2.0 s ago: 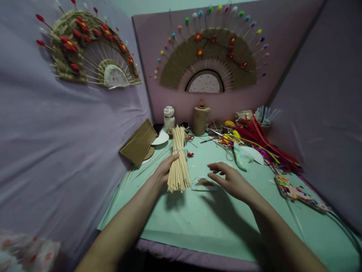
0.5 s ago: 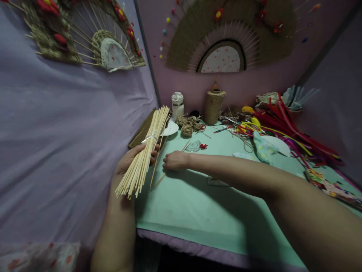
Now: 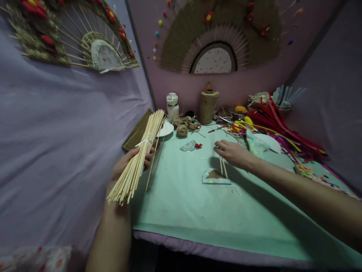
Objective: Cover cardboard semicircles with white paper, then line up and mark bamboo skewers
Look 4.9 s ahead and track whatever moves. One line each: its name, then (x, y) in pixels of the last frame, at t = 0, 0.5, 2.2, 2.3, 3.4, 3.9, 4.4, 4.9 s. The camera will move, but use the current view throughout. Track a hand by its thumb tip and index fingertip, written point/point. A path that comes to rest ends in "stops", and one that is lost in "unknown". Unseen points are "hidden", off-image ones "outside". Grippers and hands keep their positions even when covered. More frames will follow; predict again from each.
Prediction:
tied bundle of bamboo skewers: (140, 156) (138, 157) (132, 175) (133, 175) (143, 173) (146, 172) (193, 144) (196, 151)
pair of bamboo skewers: (222, 162) (231, 150) stops
single bamboo skewer: (152, 168) (152, 168) (182, 193) (211, 202) (235, 152) stops
single bamboo skewer: hidden hidden (158, 168) (158, 168) (160, 162) (216, 221) (233, 150) (239, 159)
left hand: (142, 151)/(152, 146) (142, 151)/(150, 146) (137, 162)/(147, 156) (137, 162)/(146, 156) unknown
right hand: (220, 152)/(216, 155) (183, 146)/(183, 143) (182, 192)/(185, 192) (203, 185)/(201, 189) (153, 173)/(153, 171) (227, 221)/(228, 227) (233, 157)/(234, 161) (232, 149)/(231, 152)

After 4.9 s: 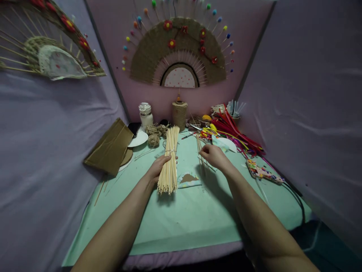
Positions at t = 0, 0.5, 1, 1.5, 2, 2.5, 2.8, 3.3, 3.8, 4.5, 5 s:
tied bundle of bamboo skewers: (170, 159) (168, 160) (166, 158) (164, 159) (163, 157) (163, 159) (163, 159) (162, 160) (158, 157) (133, 203) (121, 174)
handful of bamboo skewers: hidden hidden hidden hidden hidden (168, 157) (168, 158) (168, 167) (168, 178) (209, 179) (200, 174)
left hand: (172, 157)/(175, 156) (172, 156)/(173, 153) (170, 153)/(169, 153) (166, 150)/(166, 153) (169, 154)/(168, 152) (169, 165)/(170, 152) (168, 165)/(170, 153) (168, 166)/(169, 154) (165, 163)/(164, 152) (135, 211)/(144, 183) (125, 184)/(121, 168)
right hand: (201, 154)/(200, 156) (178, 162)/(181, 166) (174, 172)/(176, 173) (168, 173)/(170, 175) (166, 167)/(167, 172) (170, 171)/(167, 172) (170, 172)/(168, 172) unknown

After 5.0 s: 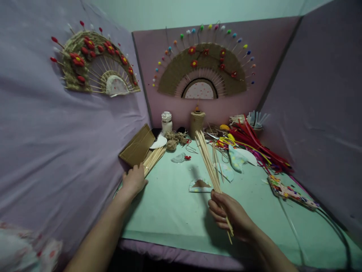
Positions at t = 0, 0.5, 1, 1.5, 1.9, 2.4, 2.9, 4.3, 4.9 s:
pair of bamboo skewers: (215, 161) (215, 161) (215, 161) (218, 168) (205, 131) (179, 144) hidden hidden hidden
single bamboo skewer: (218, 163) (218, 163) (218, 163) (220, 169) (206, 131) hidden hidden hidden hidden
single bamboo skewer: (221, 173) (221, 173) (221, 173) (220, 172) (204, 133) hidden hidden hidden hidden
handful of bamboo skewers: (213, 178) (211, 201) (164, 143) (164, 140) (163, 138) (174, 142) (181, 140) (190, 144) (192, 147)
left hand: (146, 178)/(144, 164) (202, 175)/(197, 176) (175, 144)/(172, 157) (177, 147)/(175, 158) (177, 147)/(177, 155) (182, 152)/(182, 155) unknown
right hand: (211, 191)/(220, 204) (215, 208)/(221, 227) (217, 153)/(221, 157) (213, 154)/(216, 154) (202, 138)/(205, 142) (179, 151)/(180, 153) (174, 151)/(172, 146) (191, 150)/(191, 152) (198, 154)/(197, 160)

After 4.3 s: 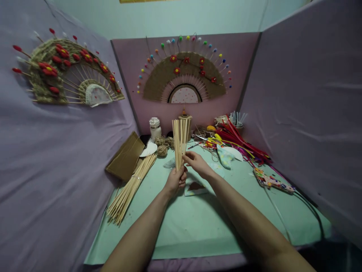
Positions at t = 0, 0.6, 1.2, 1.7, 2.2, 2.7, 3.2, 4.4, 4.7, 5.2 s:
handful of bamboo skewers: (180, 150) (182, 152) (186, 150) (184, 151) (185, 151) (186, 151) (185, 151) (198, 152) stops
right hand: (182, 156)/(182, 157) (189, 158)/(189, 164) (189, 157)/(191, 161) (191, 157)/(193, 162) (190, 157)/(191, 161) (190, 156)/(191, 161) (192, 156)/(193, 161) (192, 160)/(192, 161) (192, 161)/(194, 160) (190, 158)/(191, 161)

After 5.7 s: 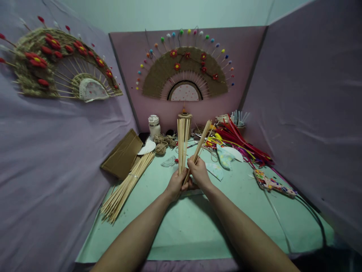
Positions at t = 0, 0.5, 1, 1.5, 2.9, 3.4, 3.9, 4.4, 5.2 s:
handful of bamboo skewers: (198, 151) (200, 152) (199, 151) (199, 153) (199, 152) (199, 151) (199, 151) (199, 152) (206, 152)
small bunch of bamboo skewers: (183, 148) (185, 148) (183, 148) (184, 149) (184, 149) (183, 148) (182, 148) (182, 149) (149, 180)
left hand: (186, 167)/(188, 175) (187, 168)/(189, 176) (186, 167)/(189, 176) (187, 167)/(189, 176) (187, 168)/(189, 175) (187, 167)/(189, 175) (187, 167)/(189, 175) (187, 167)/(189, 175) (143, 191)/(142, 197)
right hand: (188, 158)/(190, 161) (187, 157)/(188, 159) (189, 158)/(189, 161) (188, 158)/(191, 160) (186, 157)/(186, 160) (188, 156)/(188, 160) (188, 155)/(187, 161) (190, 155)/(188, 162) (198, 149)/(199, 158)

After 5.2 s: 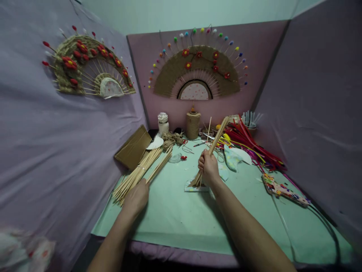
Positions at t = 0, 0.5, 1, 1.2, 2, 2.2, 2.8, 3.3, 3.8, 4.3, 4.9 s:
handful of bamboo skewers: (212, 150) (203, 157) (201, 146) (187, 157) (197, 152) (193, 149) (189, 148) (187, 149) (191, 150) stops
left hand: (149, 182)/(148, 187) (142, 185)/(141, 184) (188, 155)/(193, 152) (181, 156)/(188, 157) (200, 169)/(197, 177) (195, 164)/(194, 175) (196, 165)/(195, 171) (194, 164)/(194, 168) (197, 166)/(197, 171) stops
right hand: (204, 147)/(204, 156) (195, 153)/(198, 156) unknown

